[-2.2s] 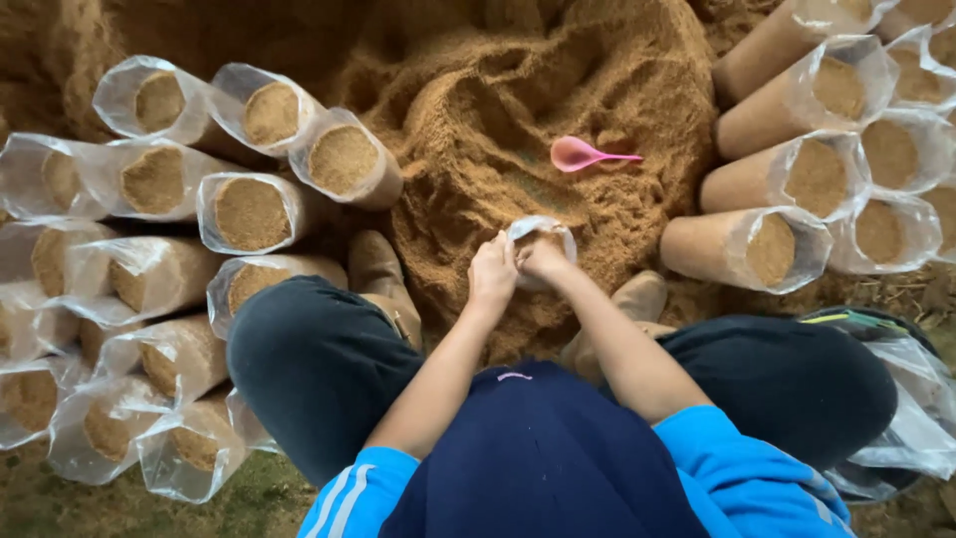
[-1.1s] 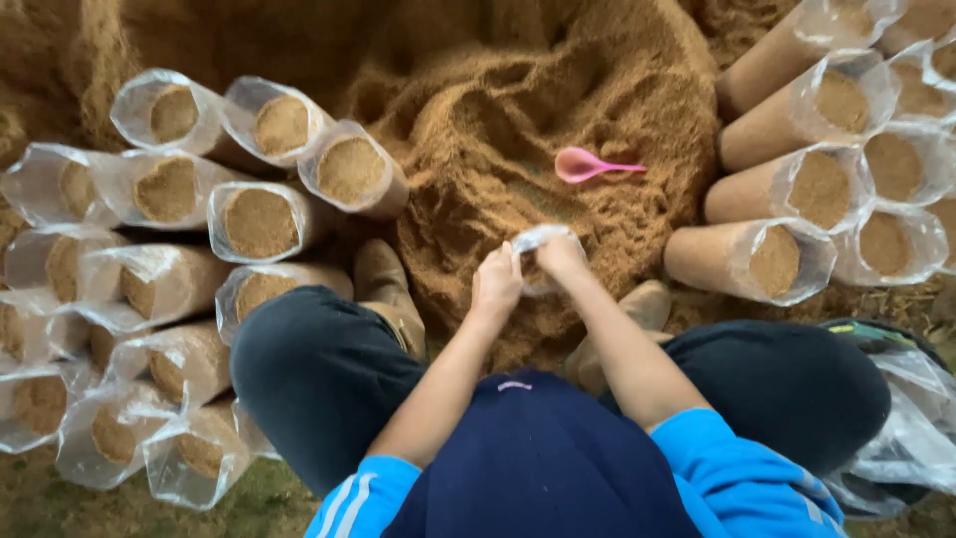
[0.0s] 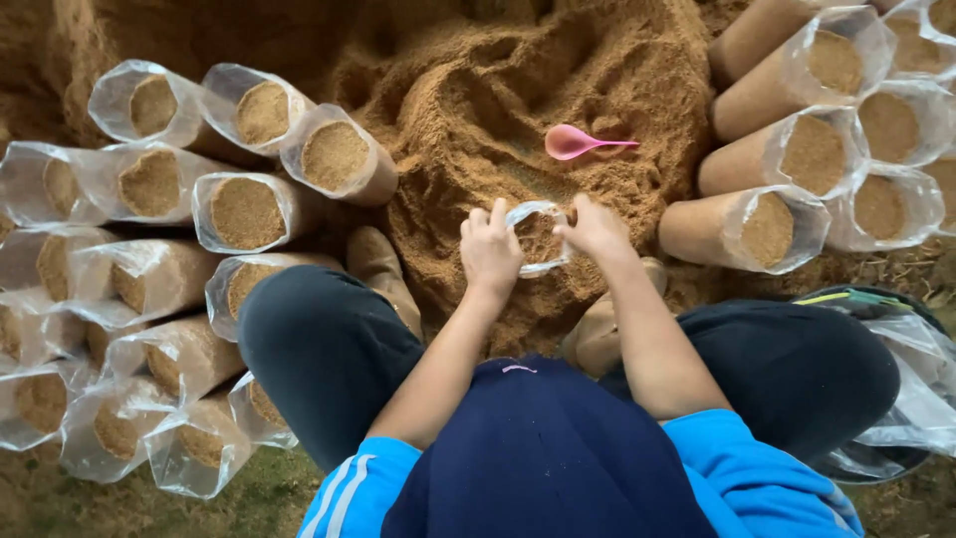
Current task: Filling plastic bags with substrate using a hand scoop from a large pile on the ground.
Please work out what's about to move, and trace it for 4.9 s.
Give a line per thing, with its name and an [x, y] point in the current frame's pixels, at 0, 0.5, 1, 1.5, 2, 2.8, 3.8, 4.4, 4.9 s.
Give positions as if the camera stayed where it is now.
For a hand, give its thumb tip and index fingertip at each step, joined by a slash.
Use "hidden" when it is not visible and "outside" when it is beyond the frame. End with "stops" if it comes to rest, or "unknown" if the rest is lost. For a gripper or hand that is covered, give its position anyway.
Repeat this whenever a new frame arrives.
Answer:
clear plastic bag of substrate: [536, 239] [521, 238] [520, 235] [522, 240] [522, 242] [537, 237] [550, 194] [555, 167] [549, 173]
left hand: [513, 230]/[502, 207] [549, 241]/[553, 242] [537, 225]/[542, 229] [528, 230]/[540, 232] [501, 240]/[492, 236] [502, 242]/[502, 237] [516, 186]/[506, 177] [537, 161]/[531, 148] [527, 147]/[525, 147]
right hand: [553, 234]/[565, 228] [550, 240]/[551, 254] [551, 237]/[555, 251] [551, 240]/[552, 250] [517, 234]/[519, 236] [509, 243]/[506, 245] [581, 174]/[580, 180] [574, 151]/[576, 155] [567, 150]/[575, 152]

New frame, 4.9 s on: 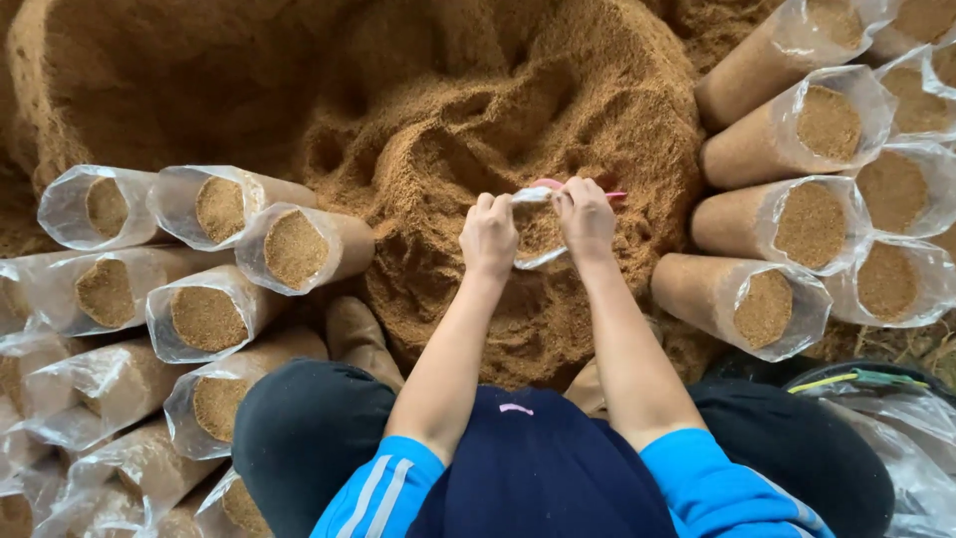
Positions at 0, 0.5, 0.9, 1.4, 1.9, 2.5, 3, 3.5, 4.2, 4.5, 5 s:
pink plastic scoop: [556, 185] [556, 185] [556, 185] [562, 199] [608, 149] [541, 134] [547, 131] [524, 137] [529, 143] [556, 129] [528, 131]
clear plastic bag of substrate: [536, 229] [540, 215] [544, 180] [527, 179] [530, 187] [521, 180] [517, 176] [516, 179] [506, 191] [518, 183] [508, 182]
left hand: [508, 208]/[507, 207] [516, 180]/[505, 146] [511, 201]/[486, 161] [486, 186]/[482, 186] [507, 200]/[487, 181] [492, 188]/[484, 178] [496, 196]/[475, 180] [491, 186]/[485, 202] [482, 189]/[476, 209] [486, 186]/[483, 208] [489, 189]/[473, 189]
right hand: [555, 197]/[563, 200] [550, 198]/[555, 199] [552, 163]/[553, 168] [576, 219]/[582, 215] [589, 165]/[593, 176] [548, 164]/[561, 166] [541, 163]/[561, 160] [542, 165]/[556, 166] [532, 187]/[544, 183] [554, 168]/[568, 170] [522, 165]/[523, 155]

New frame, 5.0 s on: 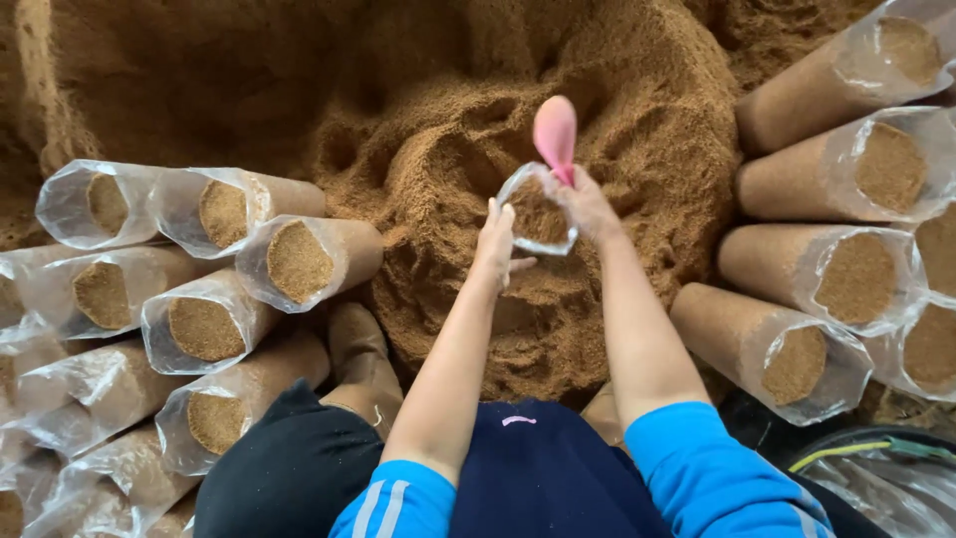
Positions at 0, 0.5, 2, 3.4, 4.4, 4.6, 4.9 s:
pink plastic scoop: [557, 143] [563, 147] [477, 239] [515, 304] [502, 250] [526, 213] [584, 182]
left hand: [508, 200]/[489, 194] [511, 209]/[495, 192] [361, 320]/[333, 283] [368, 256]/[338, 231] [392, 249]/[366, 237] [392, 245]/[378, 241] [377, 254]/[377, 248]
right hand: [546, 178]/[548, 167] [552, 196]/[570, 180] [498, 271]/[503, 260] [544, 313]/[549, 317] [497, 257]/[504, 245] [535, 247]/[542, 231] [581, 227]/[594, 211]

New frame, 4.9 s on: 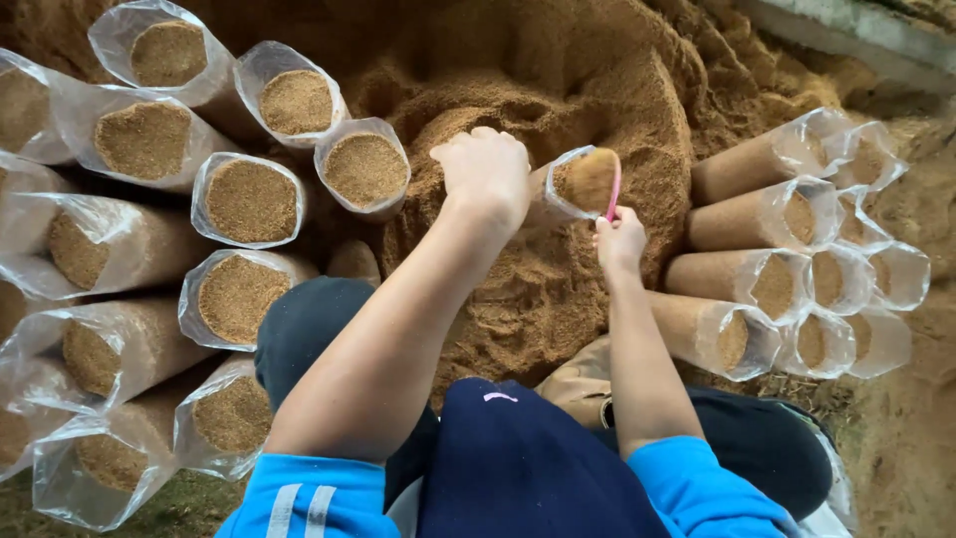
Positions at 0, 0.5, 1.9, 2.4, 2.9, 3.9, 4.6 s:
pink plastic scoop: [609, 187] [517, 251] [586, 177] [637, 178] [636, 190] [631, 165] [619, 168]
clear plastic bag of substrate: [572, 187] [572, 187] [572, 187] [572, 187] [579, 197] [591, 194] [592, 198]
left hand: [502, 159]/[491, 160] [491, 173]/[466, 143] [514, 158]/[489, 148] [537, 175]/[513, 170] [548, 181]/[547, 193] [556, 171]/[557, 167] [552, 183]/[559, 178]
right hand: [599, 221]/[609, 212] [527, 270]/[526, 267] [582, 206]/[588, 198] [627, 216]/[638, 206] [616, 194]/[613, 202] [619, 191]/[627, 195] [612, 197]/[622, 202]

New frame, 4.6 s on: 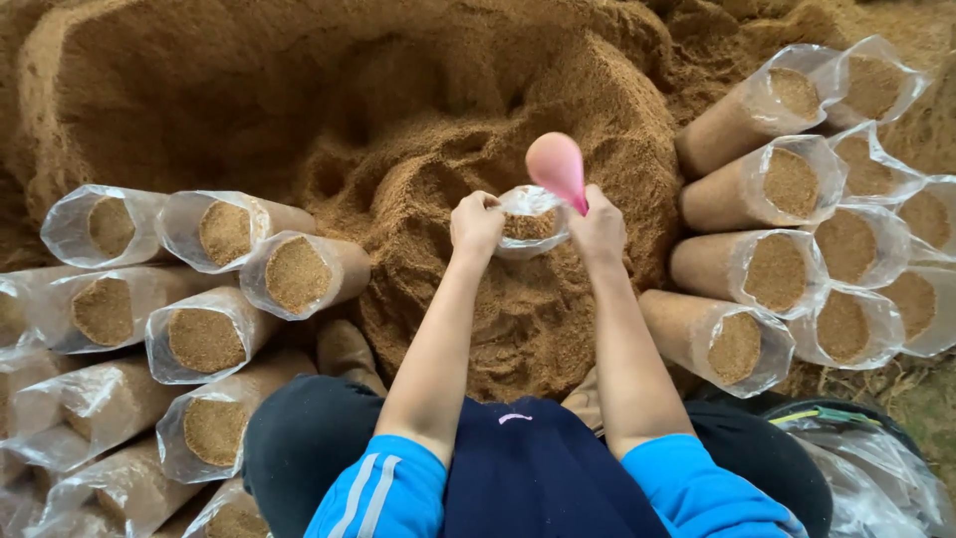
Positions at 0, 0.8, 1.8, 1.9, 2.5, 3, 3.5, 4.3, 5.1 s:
pink plastic scoop: [560, 172] [562, 156] [555, 145] [562, 156] [608, 144] [626, 251] [623, 290] [541, 282] [436, 247]
clear plastic bag of substrate: [529, 223] [527, 215] [527, 207] [527, 209] [518, 196] stops
left hand: [491, 213]/[498, 205] [486, 200]/[488, 198] [491, 199]/[488, 195] [495, 200]/[487, 193] [491, 159]/[481, 156] [412, 337]/[403, 305] [425, 321]/[405, 292] [394, 340]/[370, 305] [329, 321]/[304, 288]
right hand: [562, 205]/[576, 205] [561, 202]/[577, 185] [557, 186]/[571, 174] [546, 200]/[576, 180] [600, 193]/[604, 176] [621, 274]/[622, 265] [624, 303]/[632, 282] [536, 296]/[537, 296] [459, 268]/[458, 256]

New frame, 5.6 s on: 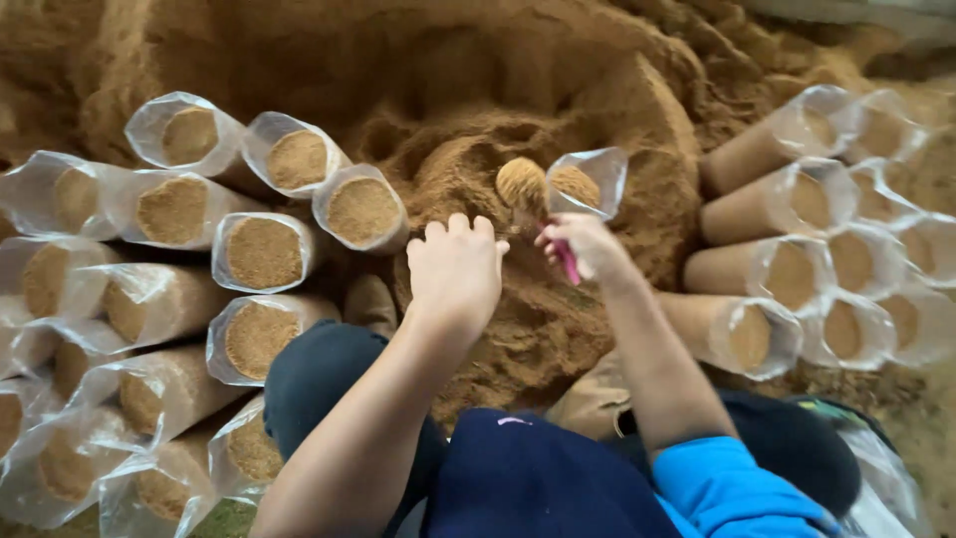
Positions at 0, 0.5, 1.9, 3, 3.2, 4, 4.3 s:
pink plastic scoop: [530, 197] [596, 181] [473, 240] [521, 229] [513, 283] [474, 209] [487, 191]
left hand: [503, 249]/[474, 232] [497, 250]/[468, 242] [455, 268]/[429, 235] [455, 262]/[424, 236] [441, 275]/[410, 243] [439, 276]/[414, 240] [485, 281]/[457, 250]
right hand: [551, 228]/[550, 216] [608, 212]/[624, 202] [490, 259]/[484, 253] [542, 249]/[540, 238] [524, 295]/[523, 286] [485, 237]/[482, 221] [501, 217]/[501, 200]

